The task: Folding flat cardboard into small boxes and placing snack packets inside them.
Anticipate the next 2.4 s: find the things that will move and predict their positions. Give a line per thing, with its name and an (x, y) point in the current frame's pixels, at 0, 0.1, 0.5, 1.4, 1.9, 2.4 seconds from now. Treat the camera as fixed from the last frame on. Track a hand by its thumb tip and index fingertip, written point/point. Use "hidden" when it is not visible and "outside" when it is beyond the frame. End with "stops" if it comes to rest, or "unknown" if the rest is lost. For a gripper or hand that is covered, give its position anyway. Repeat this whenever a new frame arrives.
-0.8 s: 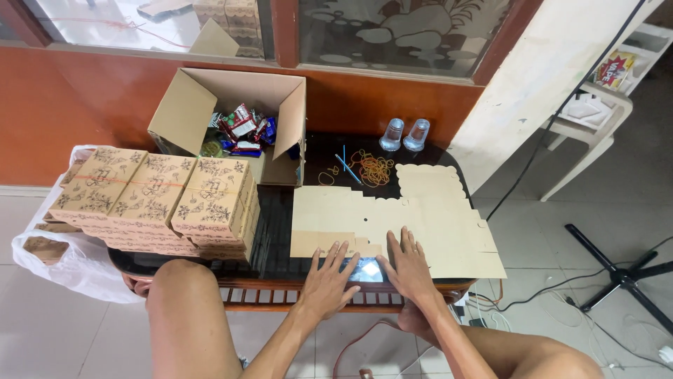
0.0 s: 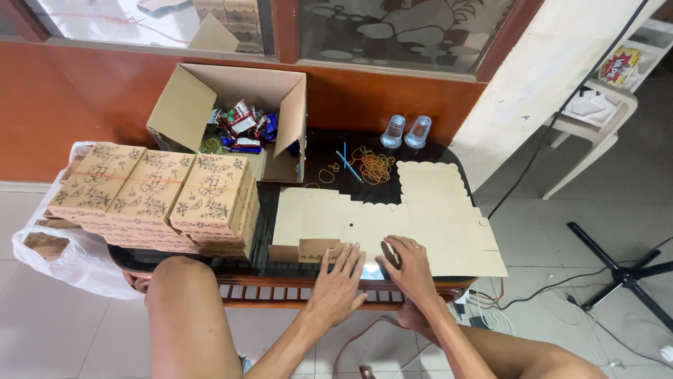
right hand: (378, 257)/(382, 241) (377, 256)/(383, 240) (379, 257)/(404, 232) (397, 259)/(416, 231) (411, 266)/(406, 252) (401, 257)/(409, 237)

